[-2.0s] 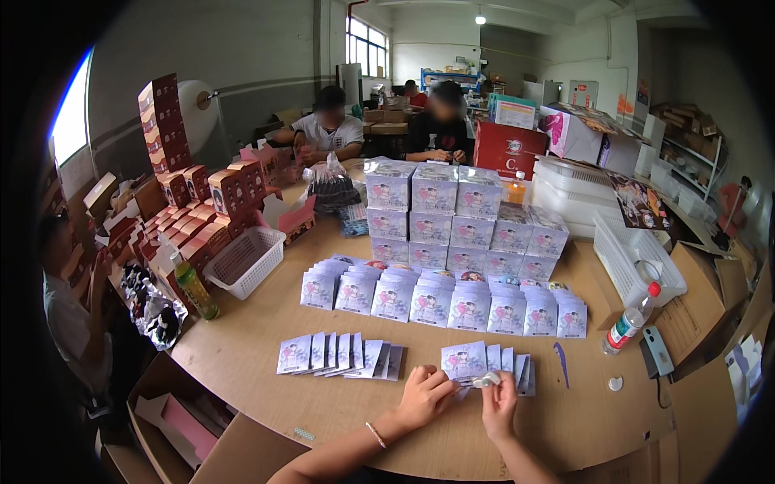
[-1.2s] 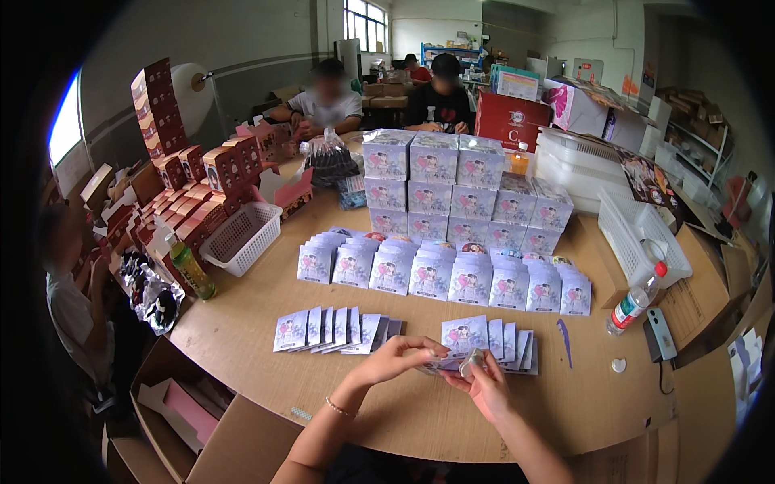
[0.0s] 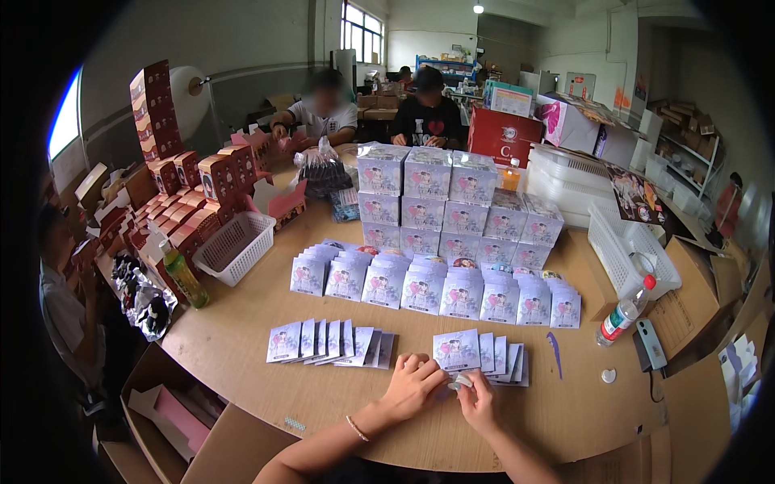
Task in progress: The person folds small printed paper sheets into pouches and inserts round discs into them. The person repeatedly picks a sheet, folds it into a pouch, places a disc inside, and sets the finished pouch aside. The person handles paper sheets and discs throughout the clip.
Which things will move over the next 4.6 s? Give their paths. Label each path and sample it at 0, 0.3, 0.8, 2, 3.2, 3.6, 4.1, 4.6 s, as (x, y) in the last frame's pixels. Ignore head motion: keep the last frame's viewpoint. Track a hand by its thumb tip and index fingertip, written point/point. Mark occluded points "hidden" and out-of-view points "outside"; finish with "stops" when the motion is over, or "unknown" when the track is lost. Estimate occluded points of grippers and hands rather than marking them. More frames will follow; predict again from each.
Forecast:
small white round cutter: (461, 381) (461, 382) (460, 381) (453, 382) (473, 402) stops
lavender printed pouch: (446, 387) (446, 387) (446, 386) (439, 384) (419, 344) (423, 357) (436, 362) (432, 388)
yellow-rimmed dark picture disc: hidden hidden hidden hidden hidden hidden (437, 359) (435, 384)
left hand: (442, 382)/(443, 377) (443, 381)/(443, 379) (444, 380)/(442, 378) (437, 369)/(435, 369) (393, 328)/(404, 326) (443, 376)/(423, 333) (449, 394)/(443, 343) (425, 421)/(448, 365)
right hand: (457, 387)/(459, 381) (458, 385)/(461, 383) (457, 385)/(460, 383) (451, 387)/(454, 383) (467, 392)/(481, 383) (434, 390)/(427, 356) (478, 340)/(465, 325) (454, 375)/(448, 367)

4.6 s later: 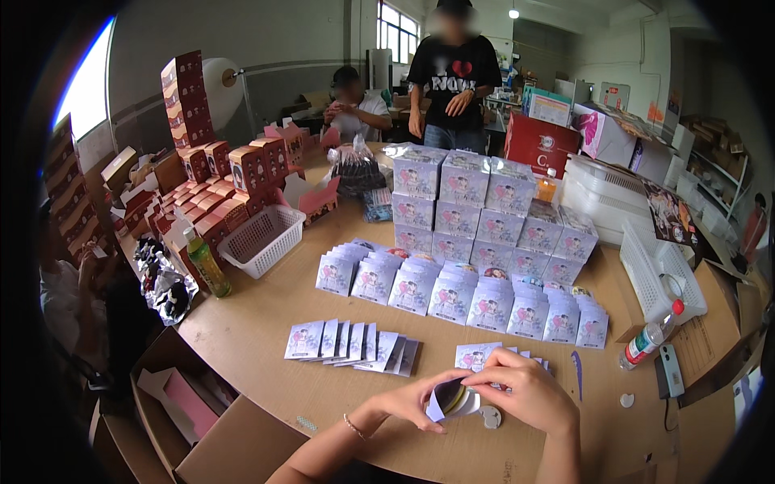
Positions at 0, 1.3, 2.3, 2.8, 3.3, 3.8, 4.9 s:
lavender printed pouch: (452, 401) (428, 404) (425, 412) (420, 414) (421, 414) (428, 406) (593, 342)
yellow-rimmed dark picture disc: (455, 398) (452, 384) (444, 393) (440, 392) (438, 392) (422, 395) hidden
left hand: (440, 434)/(470, 378) (404, 420)/(475, 395) (391, 425)/(475, 401) (378, 415)/(475, 408) (380, 416)/(474, 411) (375, 408)/(457, 405) (452, 378)/(466, 375)
right hand: (476, 391)/(471, 382) (473, 371)/(468, 361) (461, 382)/(453, 370) (457, 385)/(449, 370) (451, 384)/(444, 369) (433, 400)/(430, 390) (587, 338)/(597, 325)

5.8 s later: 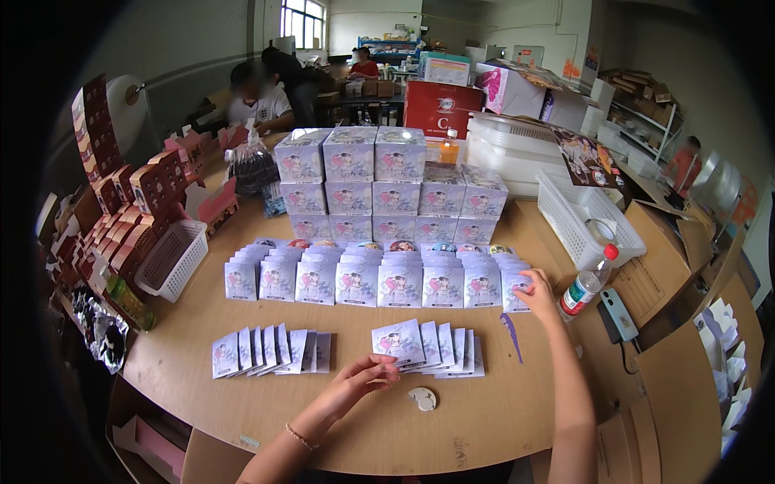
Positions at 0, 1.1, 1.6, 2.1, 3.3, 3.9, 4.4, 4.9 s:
small white round cutter: (423, 398) (419, 398) (424, 383) (420, 378) (406, 400) (417, 411) (426, 419) (426, 419)
lavender printed pouch: (397, 344) (385, 381) (391, 389) (395, 390) (345, 356) (353, 347) (360, 375) (354, 363)
yellow-rimmed character disc: hidden hidden hidden hidden hidden hidden (361, 376) (366, 357)
left hand: (379, 366)/(392, 362) (382, 375)/(380, 369) (389, 383)/(390, 376) (392, 383)/(388, 379) (316, 332)/(322, 338) (373, 360)/(339, 322) (389, 381)/(345, 333) (385, 377)/(328, 324)
right hand: (516, 292)/(522, 274) (418, 383)/(425, 375) (424, 382)/(430, 378) (422, 380)/(425, 374) (415, 399)/(415, 392) (377, 376)/(377, 366) (384, 376)/(380, 369) (386, 359)/(386, 352)

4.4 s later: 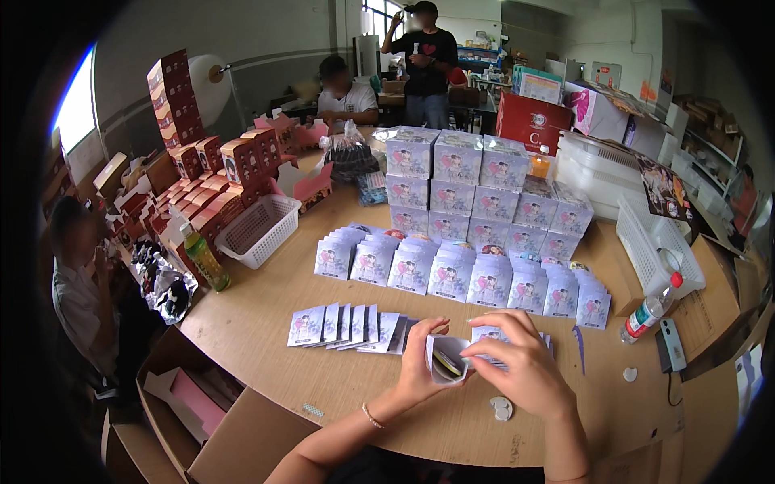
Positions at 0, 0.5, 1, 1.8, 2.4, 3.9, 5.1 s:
lavender printed pouch: (447, 361) (444, 348) (432, 346) (430, 344) (434, 342) (420, 338) (409, 271)
yellow-rimmed character disc: (446, 362) (461, 343) (452, 340) (441, 332) (441, 335) (426, 333) hidden
left hand: (469, 371)/(441, 320) (464, 367)/(426, 308) (459, 359)/(418, 308) (461, 357)/(413, 310) (459, 357)/(412, 309) (453, 351)/(400, 310) (429, 285)/(384, 260)
right hand: (478, 361)/(475, 354) (480, 346)/(480, 340) (474, 342)/(477, 335) (463, 336)/(466, 325) (457, 340)/(455, 327) (442, 338)/(443, 330) (529, 301)/(529, 288)

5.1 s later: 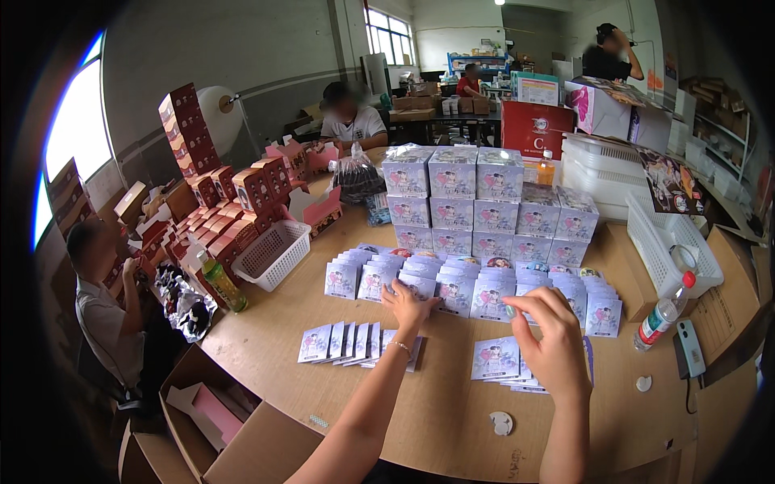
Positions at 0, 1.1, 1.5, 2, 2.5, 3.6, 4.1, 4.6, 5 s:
small white round cutter: (501, 422) (501, 422) (501, 421) (499, 381) (494, 384) (501, 386) (493, 395) (506, 402) (518, 428)
lavender printed pouch: (495, 358) (456, 353) (453, 384) (459, 389) (460, 389) (466, 394) (464, 393) (458, 383) (427, 343)
left hand: (437, 301)/(392, 279) (462, 346)/(461, 335) (469, 380)/(468, 371) (474, 384)/(476, 376) (476, 381)/(475, 376) (482, 384)/(478, 381) (479, 378)/(476, 375) (468, 354)/(471, 360) (423, 317)/(430, 325)
right hand: (516, 316)/(514, 303) (472, 347)/(477, 334) (506, 421)/(523, 410) (510, 383)/(515, 373) (500, 388)/(499, 379) (509, 390)/(508, 384) (496, 396)/(497, 389) (519, 406)/(518, 398) (526, 424)/(532, 421)

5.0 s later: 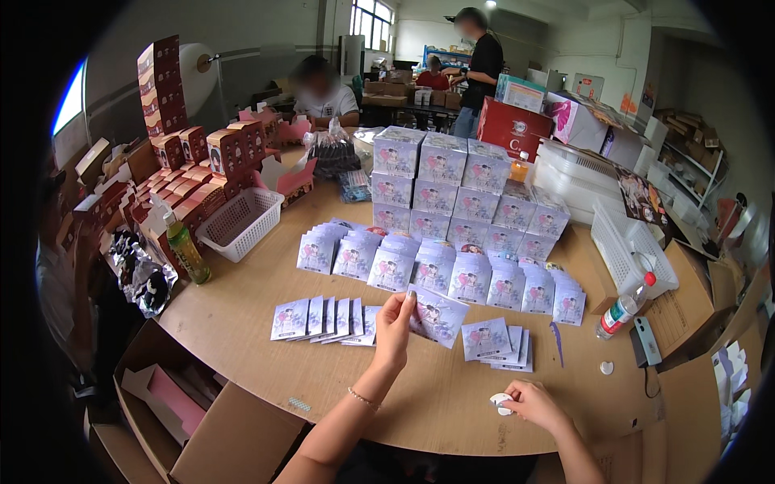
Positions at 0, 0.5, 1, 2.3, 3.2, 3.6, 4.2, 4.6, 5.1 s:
lavender printed pouch: (436, 315) (409, 316) (433, 335) (423, 328) (379, 287) (343, 259) (345, 263) (349, 261) (352, 262)
red character disc: hidden hidden (433, 338) (434, 320) (377, 282) hidden hidden hidden hidden
left hand: (410, 293)/(416, 302) (449, 334)/(389, 288) (450, 350)/(419, 299) (445, 337)/(407, 290) (409, 298)/(355, 267) (370, 272)/(317, 251) (358, 280)/(325, 256) (357, 286)/(325, 249) (403, 300)/(389, 263)
right hand: (503, 402)/(508, 399) (439, 342)/(438, 331) (458, 332)/(454, 325) (456, 324)/(458, 318) (455, 321)/(450, 305) (479, 316)/(478, 301) (487, 318)/(486, 301) (480, 335)/(483, 305) (471, 357)/(476, 322)

